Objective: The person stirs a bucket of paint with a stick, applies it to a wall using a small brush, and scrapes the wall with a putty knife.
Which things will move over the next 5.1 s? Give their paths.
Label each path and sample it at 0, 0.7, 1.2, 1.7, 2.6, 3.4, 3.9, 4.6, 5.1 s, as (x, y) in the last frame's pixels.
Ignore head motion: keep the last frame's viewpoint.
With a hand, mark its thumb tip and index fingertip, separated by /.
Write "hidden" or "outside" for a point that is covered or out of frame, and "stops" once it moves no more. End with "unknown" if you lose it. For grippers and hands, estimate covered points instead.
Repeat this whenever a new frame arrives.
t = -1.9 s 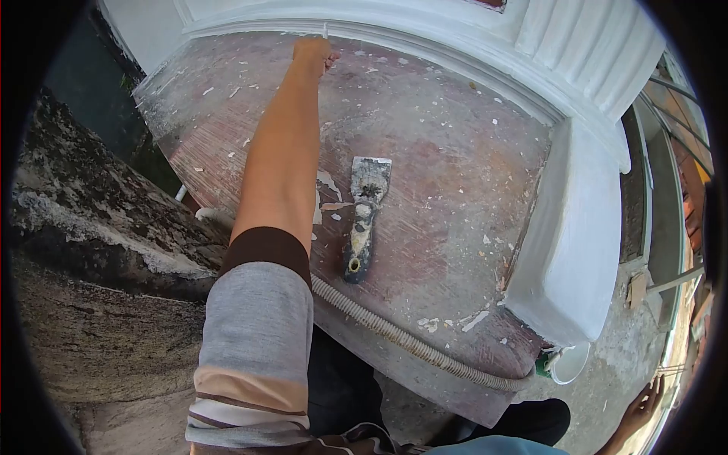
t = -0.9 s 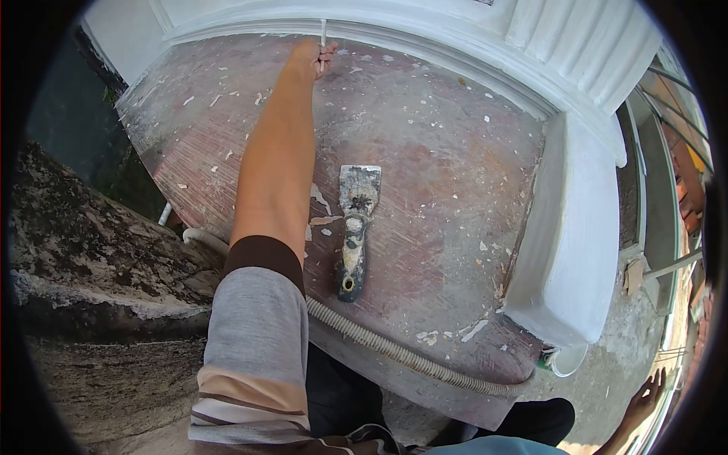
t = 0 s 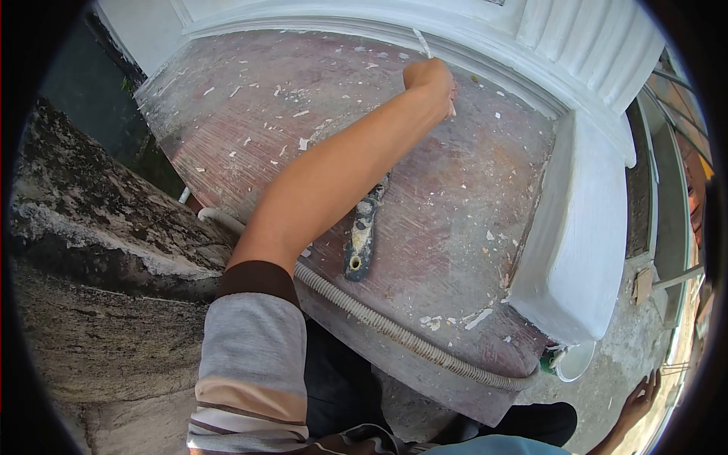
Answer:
thin long-handled paintbrush: (431, 59) (327, 35) (333, 27) (376, 33) (515, 102) (405, 51) (427, 59) (509, 117) (464, 75)
left hand: (436, 72)/(444, 74) (332, 39)/(335, 39) (339, 34)/(342, 35) (386, 44)/(391, 44) (512, 119)/(523, 127) (408, 61)/(414, 63) (433, 72)/(439, 75) (502, 126)/(505, 136) (463, 87)/(467, 94)
right hand: (648, 380)/(655, 371) (652, 394)/(658, 391) (655, 409)/(662, 399) (663, 371)/(671, 358) (661, 373)/(669, 362) (657, 382)/(664, 371) stops

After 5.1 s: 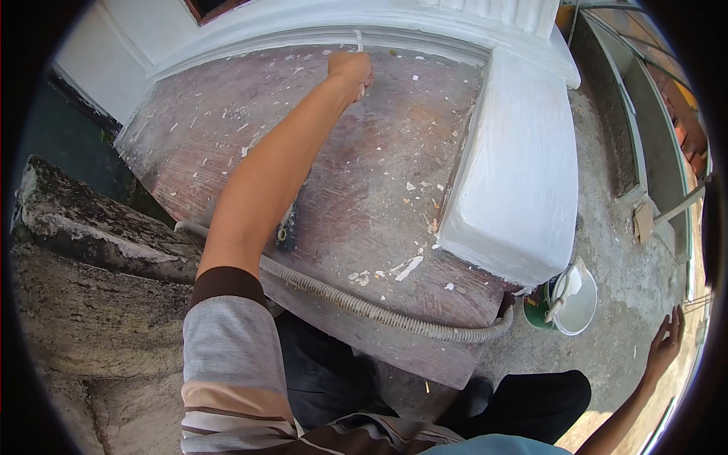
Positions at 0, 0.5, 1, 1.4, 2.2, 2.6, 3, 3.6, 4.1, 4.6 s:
thin long-handled paintbrush: (361, 51) (386, 64) (360, 48) (417, 59) (236, 60) (248, 51) (254, 51) (287, 48) (255, 59) (252, 55)
left hand: (363, 62)/(369, 67) (383, 71)/(389, 76) (362, 59)/(369, 58) (418, 83)/(432, 83) (242, 67)/(246, 67) (255, 62)/(258, 63) (255, 58)/(261, 59) (296, 57)/(304, 59) (267, 68)/(268, 71) (256, 65)/(259, 69)
right hand: (671, 320)/(677, 307) (669, 317)/(676, 304) (673, 323)/(679, 310) (676, 320)/(682, 306) (673, 331)/(680, 326) (678, 345)/(685, 329) (675, 343)/(682, 329) (667, 353)/(675, 342) (666, 359)/(673, 348) (670, 359)/(678, 346)

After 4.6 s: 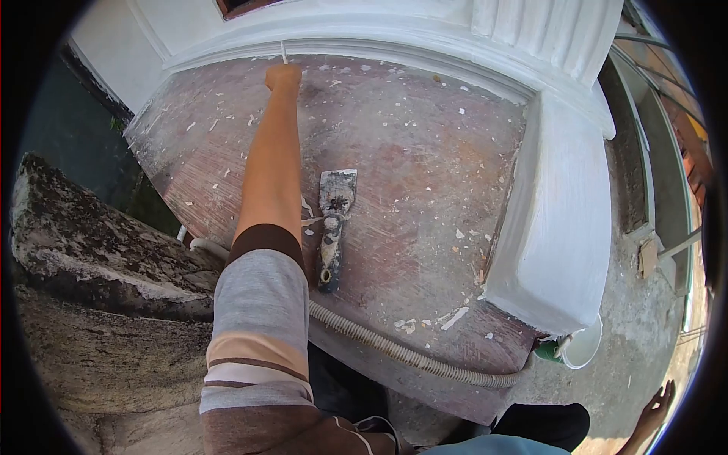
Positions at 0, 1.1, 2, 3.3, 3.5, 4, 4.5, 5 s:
thin long-handled paintbrush: (286, 60) (351, 66) (535, 194) (657, 363) (626, 367) (592, 346) (613, 355) (613, 357)
left hand: (289, 71)/(292, 76) (358, 90)/(349, 86) (524, 237)/(521, 204) (514, 370)/(530, 327) (452, 322)/(475, 283) (458, 323)/(466, 310) (455, 308)/(462, 290) (447, 293)/(456, 278)
right hand: (663, 392)/(672, 381) (655, 389)/(662, 380) (674, 365)/(684, 354) (659, 364)/(663, 361) (627, 369)/(628, 367) (587, 349)/(591, 346) (610, 356)/(611, 356) (611, 359)/(614, 358)

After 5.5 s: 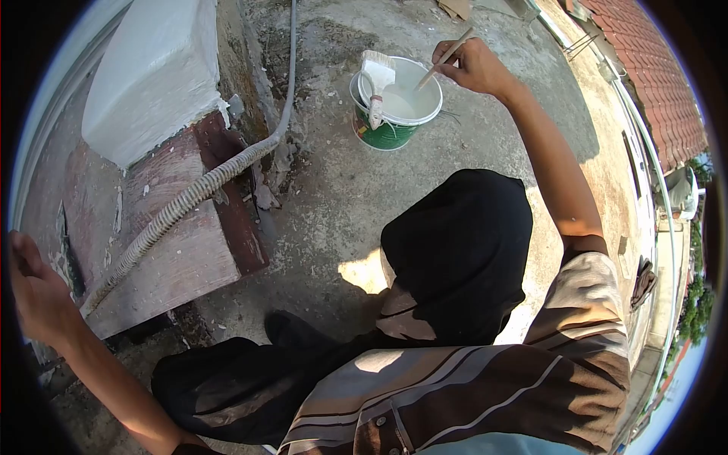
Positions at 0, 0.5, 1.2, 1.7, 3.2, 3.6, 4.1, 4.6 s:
thin long-handled paintbrush: (441, 59) (463, 40) hidden hidden (27, 190) (28, 188) (29, 179) (32, 165)
right hand: (444, 69)/(441, 63) (468, 47)/(468, 44) unknown

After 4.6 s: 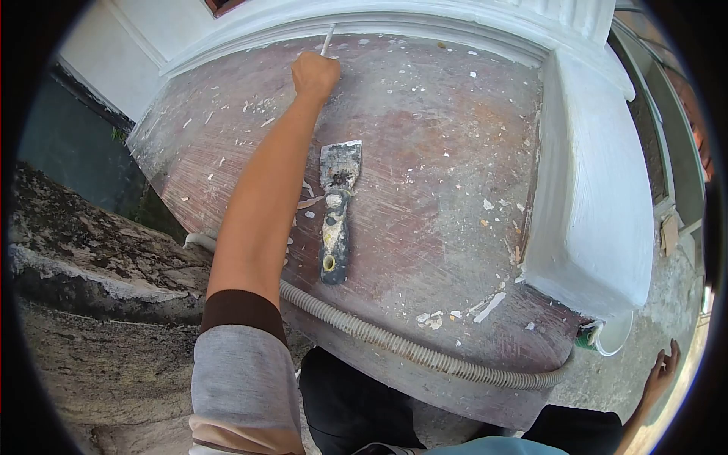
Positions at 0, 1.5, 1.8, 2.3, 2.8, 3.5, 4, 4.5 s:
thin long-handled paintbrush: (325, 47) (339, 49) (320, 51) (292, 53) (337, 45) (320, 48) (352, 43) (409, 51)
left hand: (327, 64)/(321, 67) (323, 72)/(317, 76) (304, 69)/(300, 72) (290, 71)/(285, 75) (345, 61)/(335, 64) (328, 66)/(317, 70) (366, 60)/(358, 62) (420, 75)/(413, 80)

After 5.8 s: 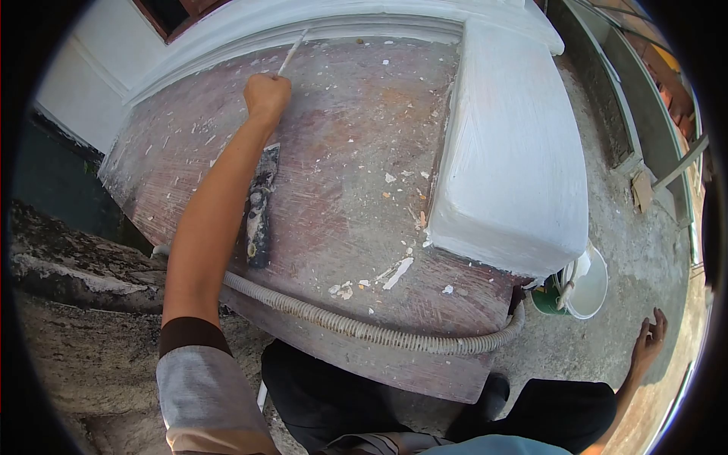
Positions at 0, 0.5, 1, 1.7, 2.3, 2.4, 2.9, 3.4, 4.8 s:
thin long-handled paintbrush: (288, 59) (392, 62) (359, 63) (258, 58) (390, 61) (415, 67) (262, 61) (240, 63) (255, 61)
left hand: (282, 79)/(281, 85) (379, 85)/(376, 82) (347, 85)/(345, 90) (249, 71)/(251, 80) (388, 78)/(392, 86) (401, 83)/(407, 93) (252, 69)/(258, 74) (247, 67)/(245, 72) (245, 73)/(248, 79)

